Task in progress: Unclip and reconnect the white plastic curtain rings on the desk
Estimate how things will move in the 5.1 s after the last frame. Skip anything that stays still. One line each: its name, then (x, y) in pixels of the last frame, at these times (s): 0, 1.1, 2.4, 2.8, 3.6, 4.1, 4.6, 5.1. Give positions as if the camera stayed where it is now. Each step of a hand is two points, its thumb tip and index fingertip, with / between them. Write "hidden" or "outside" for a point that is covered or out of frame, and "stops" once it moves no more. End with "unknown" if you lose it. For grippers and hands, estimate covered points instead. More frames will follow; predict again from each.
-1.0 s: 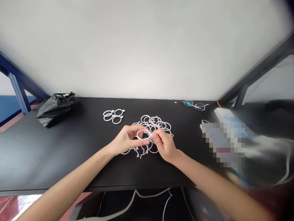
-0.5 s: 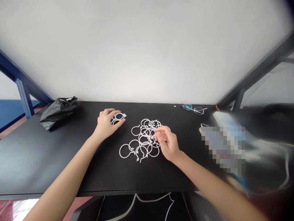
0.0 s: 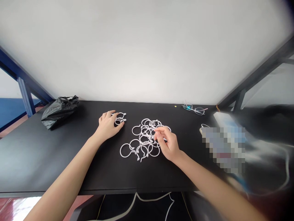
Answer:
white plastic curtain ring: (136, 130) (138, 126) (144, 137) (145, 135) (145, 136) (117, 118) (119, 120) (119, 119)
left hand: (123, 122)/(120, 114) (138, 132)/(138, 126) (148, 141)/(150, 134) (148, 138)/(148, 134) (148, 141)/(149, 135) (125, 119)/(122, 113) (124, 122)/(124, 118) (124, 145)/(126, 143)
right hand: (157, 134)/(155, 134) (155, 133)/(152, 132) (154, 138)/(155, 143) (154, 136)/(158, 144) (154, 137)/(158, 145) (158, 132)/(158, 139) (156, 133)/(157, 140) (155, 134)/(158, 142)

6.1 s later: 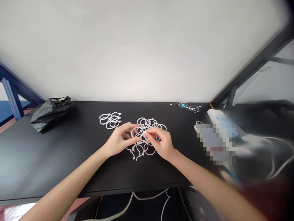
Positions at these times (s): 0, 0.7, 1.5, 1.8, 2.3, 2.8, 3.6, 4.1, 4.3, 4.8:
white plastic curtain ring: (137, 133) (136, 132) (104, 118) stops
white plastic curtain ring: (130, 144) (130, 144) (130, 144) (130, 144) (130, 145) (130, 145) (138, 133) (135, 132) (136, 132) (138, 134)
left hand: (141, 138)/(141, 129) (139, 137)/(141, 129) (113, 121)/(108, 116) (113, 120)/(109, 113) (127, 147)/(134, 143) (127, 142)/(131, 140) (139, 134)/(138, 132) (136, 129)/(135, 129) (137, 129)/(136, 130) (137, 133)/(136, 131)
right hand: (147, 134)/(145, 135) (148, 135)/(143, 133) (150, 135)/(146, 133) (150, 135)/(146, 137) (150, 135)/(147, 137) (149, 135)/(147, 138) (145, 139)/(141, 138) (146, 138)/(142, 135) (143, 143)/(142, 135) (143, 140)/(142, 136)

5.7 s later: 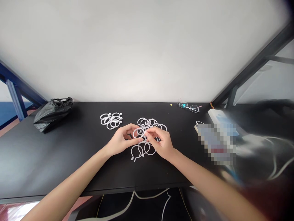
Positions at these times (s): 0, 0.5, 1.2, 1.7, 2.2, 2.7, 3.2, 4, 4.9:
white plastic curtain ring: (139, 134) (138, 135) (138, 134) (138, 134) (138, 133) (140, 134) (139, 132) (122, 123) (122, 123)
left hand: (142, 139)/(141, 131) (142, 140)/(140, 135) (140, 141)/(141, 134) (141, 139)/(142, 133) (141, 139)/(143, 133) (142, 140)/(145, 130) (142, 136)/(143, 128) (124, 125)/(122, 118) (141, 143)/(141, 140)
right hand: (146, 134)/(145, 135) (147, 135)/(150, 141) (147, 136)/(148, 142) (147, 137)/(147, 141) (148, 137)/(147, 141) (148, 136)/(147, 139) (148, 135)/(147, 136) (151, 130)/(149, 132) (151, 131)/(149, 133)

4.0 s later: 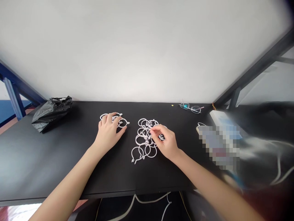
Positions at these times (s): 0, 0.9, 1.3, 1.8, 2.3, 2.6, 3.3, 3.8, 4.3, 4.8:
white plastic curtain ring: (141, 140) (141, 140) (140, 138) (138, 130) (138, 134) (139, 136) (136, 132) (137, 134) (138, 136) (136, 139)
left hand: (125, 126)/(122, 118) (143, 145)/(142, 142) (142, 142)/(140, 145) (138, 131)/(136, 137) (136, 129)/(140, 140) (137, 134)/(140, 142) (140, 135)/(136, 131) (142, 139)/(135, 133) (142, 138)/(142, 132) (139, 137)/(139, 139)
right hand: (153, 132)/(151, 134) (152, 132)/(150, 135) (152, 132)/(151, 135) (153, 132)/(151, 133) (148, 138)/(147, 132) (145, 142)/(143, 131) (148, 137)/(147, 131) (148, 137)/(145, 135) (148, 137)/(146, 137) (147, 140)/(147, 145)

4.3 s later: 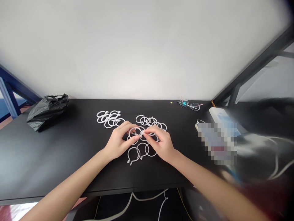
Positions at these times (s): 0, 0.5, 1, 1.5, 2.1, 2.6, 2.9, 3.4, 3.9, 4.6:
white plastic curtain ring: (135, 133) (133, 137) (133, 137) (119, 125) (121, 130) stops
white plastic curtain ring: (133, 139) (133, 139) (133, 139) (133, 139) (131, 139) (134, 137) (134, 139) (136, 136) (136, 131) (136, 134)
white plastic curtain ring: (133, 154) (133, 154) (133, 154) (133, 154) (133, 154) (133, 154) (137, 158) (142, 147) (149, 137) (149, 137)
left hand: (140, 135)/(140, 129) (136, 134)/(137, 136) (137, 132)/(138, 137) (127, 129)/(122, 123) (132, 147)/(131, 142) (135, 143)/(134, 146) (136, 143)/(134, 145) (131, 142)/(134, 142) (139, 134)/(134, 141) (139, 136)/(140, 134)
right hand: (146, 134)/(144, 134) (145, 138)/(145, 143) (146, 138)/(146, 144) (138, 144)/(136, 145) (144, 137)/(143, 142) (144, 137)/(142, 142) (133, 159)/(136, 153) (144, 140)/(142, 143) (148, 134)/(143, 127) (143, 138)/(141, 139)

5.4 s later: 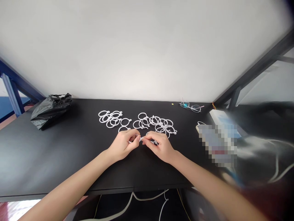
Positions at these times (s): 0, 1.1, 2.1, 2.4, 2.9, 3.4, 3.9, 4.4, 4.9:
white plastic curtain ring: (138, 125) (141, 125) (147, 124) (150, 123) (150, 129) (147, 129) (140, 130) (145, 131) (150, 130)
left hand: (140, 137)/(138, 141) (142, 134)/(144, 127) (144, 131)/(146, 131) (146, 128)/(146, 128) (144, 131)/(145, 131) (138, 123)/(139, 123) (137, 121)/(136, 120) (139, 124)/(139, 122) (143, 129)/(142, 128)
right hand: (144, 140)/(143, 144) (147, 138)/(144, 140) (151, 133)/(148, 134) (155, 128)/(153, 120) (155, 123)/(150, 123) (156, 123)/(155, 121) (157, 123)/(155, 121) (158, 125)/(156, 121) (151, 132)/(150, 123)

